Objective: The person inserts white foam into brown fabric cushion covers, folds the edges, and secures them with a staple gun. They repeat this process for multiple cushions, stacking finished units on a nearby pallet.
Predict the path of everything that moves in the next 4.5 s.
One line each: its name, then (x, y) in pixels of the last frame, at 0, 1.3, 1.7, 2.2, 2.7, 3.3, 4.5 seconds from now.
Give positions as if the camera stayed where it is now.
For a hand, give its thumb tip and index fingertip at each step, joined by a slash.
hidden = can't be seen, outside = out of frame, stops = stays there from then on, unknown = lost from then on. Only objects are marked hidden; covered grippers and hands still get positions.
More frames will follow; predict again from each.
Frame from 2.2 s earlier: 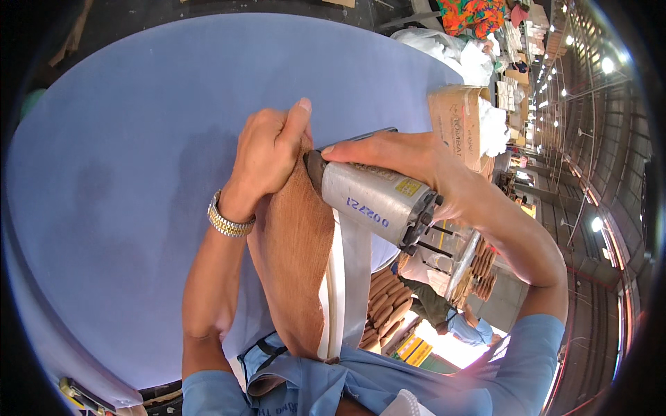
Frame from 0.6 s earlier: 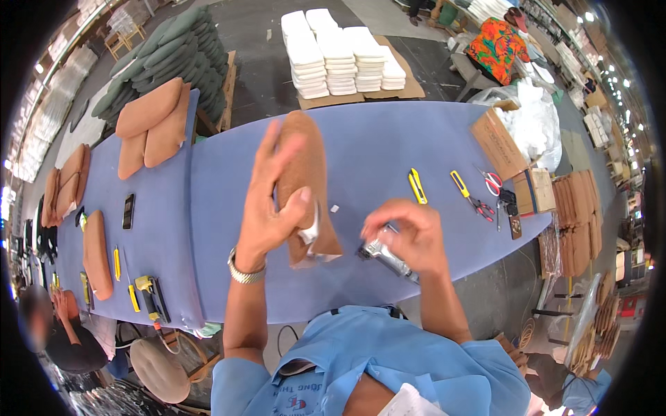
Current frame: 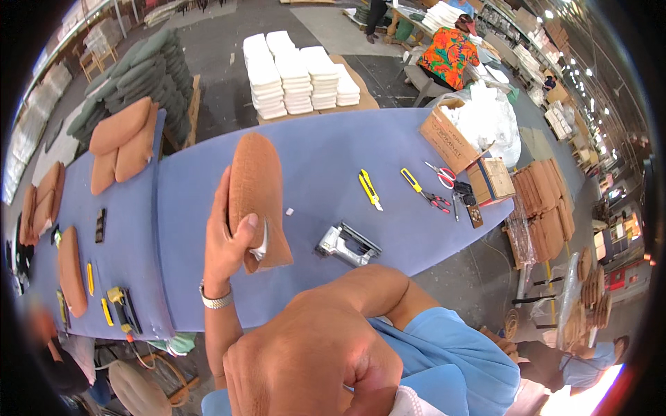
brown fabric-covered cushion: (258, 198) (256, 199) (261, 196) (295, 201) (267, 196) (239, 211) (236, 253)
silver pneumatic staple gun: (349, 244) (349, 244) (349, 244) (349, 244) (349, 244) (349, 244) (361, 235)
left hand: (256, 215)/(234, 169) (241, 178)/(230, 159) (251, 199)/(231, 167) (303, 236)/(267, 189) (267, 214)/(238, 178) (211, 172)/(203, 184) (187, 272)/(172, 277)
right hand: outside (237, 152)/(262, 145) (243, 112)/(253, 140) (286, 106)/(269, 140) (267, 111)/(253, 140) (212, 154)/(232, 153) (362, 255)/(365, 241)

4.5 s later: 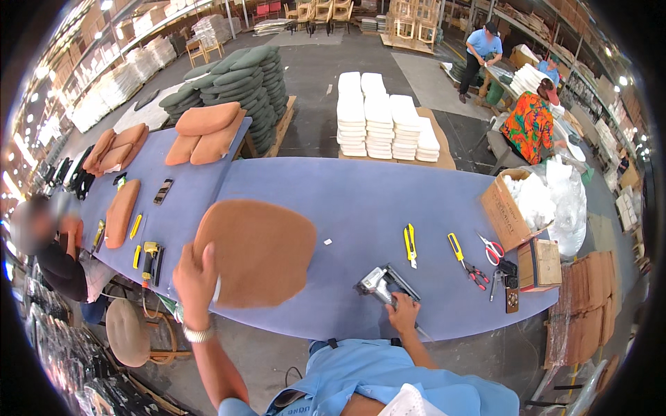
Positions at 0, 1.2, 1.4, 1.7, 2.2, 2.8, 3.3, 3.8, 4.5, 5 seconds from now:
brown fabric-covered cushion: (256, 253) (312, 223) (306, 248) (322, 261) (326, 249) (288, 251) (304, 246) (350, 257) (326, 262) (304, 265)
silver pneumatic staple gun: (387, 286) (403, 287) stops
left hand: (210, 249)/(197, 249) (288, 328)/(274, 306) (257, 272)/(259, 256) (262, 227)/(277, 238) (304, 207)/(308, 212) (254, 199)/(274, 212) (264, 217)/(252, 199) (331, 239)/(313, 220) (313, 230)/(299, 224) (252, 215)/(260, 227)
right hand: (385, 307)/(393, 295) (347, 229)/(341, 207) (345, 279)/(352, 227) (343, 296)/(350, 236) (312, 271)/(324, 222) (301, 276)/(301, 245) (316, 273)/(321, 222) (380, 233)/(367, 209) (329, 222)/(329, 212) (326, 243)/(323, 222)

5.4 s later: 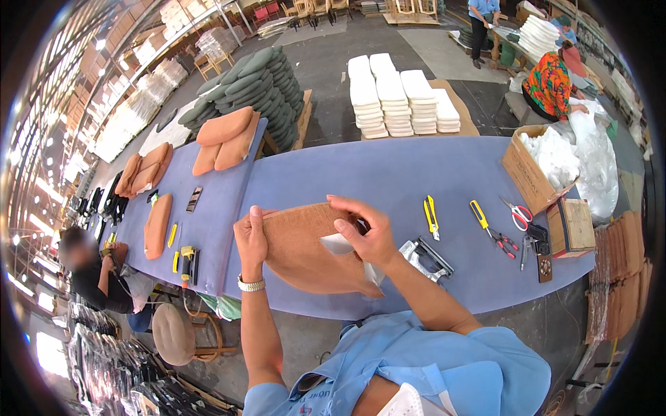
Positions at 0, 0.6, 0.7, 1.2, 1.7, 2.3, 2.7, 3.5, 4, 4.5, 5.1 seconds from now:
brown fabric-covered cushion: (312, 248) (312, 257) (319, 251) (353, 271) (345, 260) (342, 251) (342, 246) (352, 241) (348, 245) (337, 249) (331, 254)
left hand: (252, 205)/(274, 216) (284, 277)/(291, 268) (286, 266)/(295, 261) (330, 269)/(335, 283) (345, 224)/(339, 221) (343, 207)/(342, 194) (351, 199)/(355, 194) (359, 201)/(362, 197) (352, 203)/(357, 200) (337, 207)/(342, 203) (335, 213)/(338, 208)
right hand: (334, 225)/(333, 203) (339, 250)/(342, 220) (338, 244)/(342, 213) (362, 210)/(359, 204) (350, 198)/(351, 196) (350, 206)/(358, 207) (353, 202)/(359, 213) (359, 197)/(363, 205) (367, 196)/(362, 201) (348, 197)/(345, 208) (343, 200)/(344, 202)

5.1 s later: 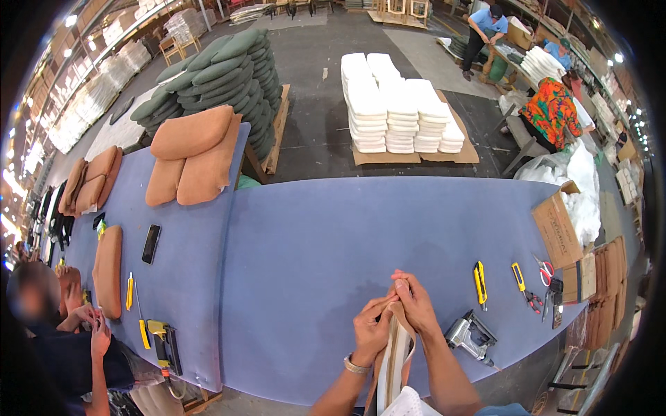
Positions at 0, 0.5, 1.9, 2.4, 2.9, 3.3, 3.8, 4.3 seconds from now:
brown fabric-covered cushion: (393, 359) (391, 356) (406, 354) (410, 355) (409, 356) (409, 356) (411, 367) (411, 351)
silver pneumatic staple gun: (471, 337) (471, 337) (468, 329) (462, 310) (455, 312) (430, 305) (444, 288) (453, 299)
left hand: (393, 304)/(396, 295) (418, 249)/(433, 249) (419, 304)/(419, 273) (425, 306)/(423, 270) (421, 306)/(422, 270) (417, 301)/(416, 271) (425, 290)/(426, 266) (428, 256)/(433, 281)
right hand: (399, 282)/(394, 279) (394, 290)/(401, 276) (465, 346)/(471, 312) (455, 329)/(448, 289) (451, 331)/(436, 288) (435, 319)/(426, 287) (442, 302)/(435, 283) (449, 313)/(434, 276)

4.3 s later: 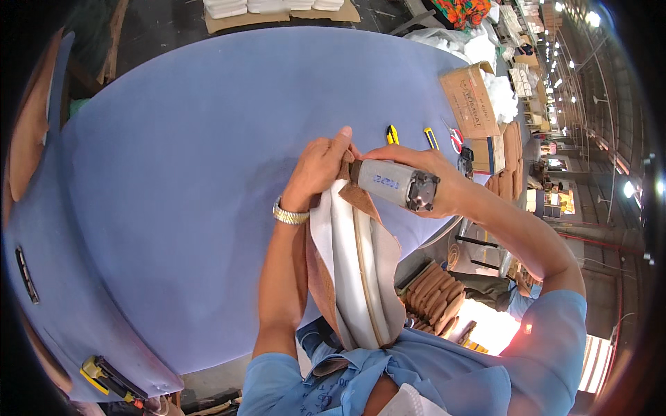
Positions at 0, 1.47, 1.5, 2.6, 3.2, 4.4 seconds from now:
brown fabric-covered cushion: (354, 260) (352, 259) (350, 262) (467, 267) (501, 222) (342, 308)
silver pneumatic staple gun: (393, 184) (420, 210) (429, 218) (443, 264) stops
left hand: (344, 127)/(353, 159) (320, 119)/(332, 149) (311, 116)/(326, 149) (503, 282)/(479, 287) (500, 252)/(522, 232) (344, 371)/(314, 378)
right hand: (398, 207)/(370, 159) (402, 209)/(396, 171) (407, 216)/(404, 179) (515, 126)/(466, 158) (522, 166)/(520, 110) (350, 180)/(342, 197)

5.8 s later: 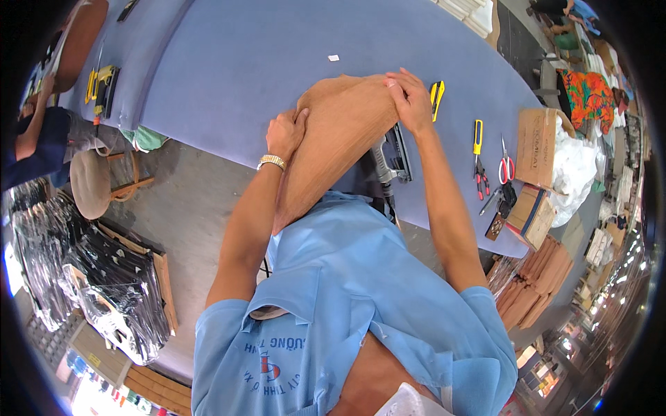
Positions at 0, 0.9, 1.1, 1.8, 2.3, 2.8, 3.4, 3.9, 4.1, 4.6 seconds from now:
brown fabric-covered cushion: (333, 140) (317, 136) (317, 130) (315, 131) (316, 133) (298, 108) (421, 40) outside outside (415, 4)
left hand: (308, 110)/(299, 117) (296, 105)/(288, 115) (302, 97)/(296, 107) (345, 67)/(342, 71) (256, 151)/(249, 145) (185, 177)/(224, 144) (416, 81)/(400, 10) (423, 36)/outside (436, 37)/outside (391, 62)/(378, 21)
right hand: (390, 83)/(387, 81) (366, 100)/(365, 94) (391, 68)/(382, 69) (378, 71)/(370, 73) (400, 63)/(386, 65) (411, 31)/(397, 27) outside outside outside outside

